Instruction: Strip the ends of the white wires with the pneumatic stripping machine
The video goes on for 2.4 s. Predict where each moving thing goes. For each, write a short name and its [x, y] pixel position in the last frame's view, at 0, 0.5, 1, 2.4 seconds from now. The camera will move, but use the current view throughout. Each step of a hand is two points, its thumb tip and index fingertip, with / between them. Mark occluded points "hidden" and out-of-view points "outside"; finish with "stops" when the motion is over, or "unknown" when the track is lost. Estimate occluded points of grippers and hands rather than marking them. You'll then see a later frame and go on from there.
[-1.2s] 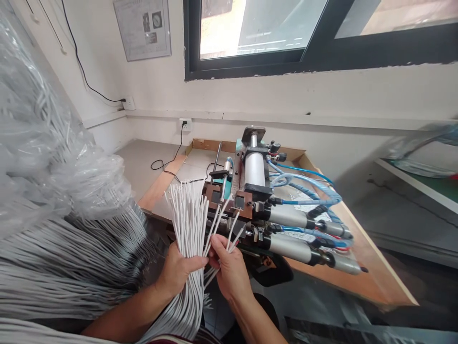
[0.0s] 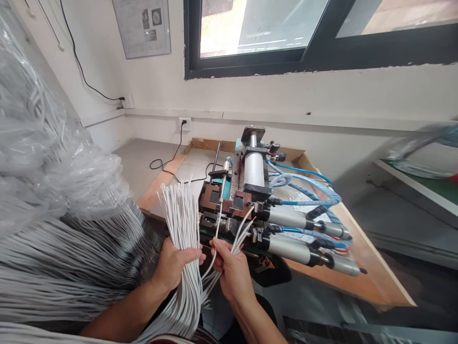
large bundle of white wires: [186, 241] [189, 242] [187, 241] [189, 227]
left hand: [201, 251]/[200, 246] [204, 255]/[203, 251] [202, 252]/[199, 248] [203, 232]/[200, 227]
right hand: [215, 238]/[212, 245] [213, 243]/[210, 247] [217, 239]/[214, 243] [220, 230]/[220, 234]

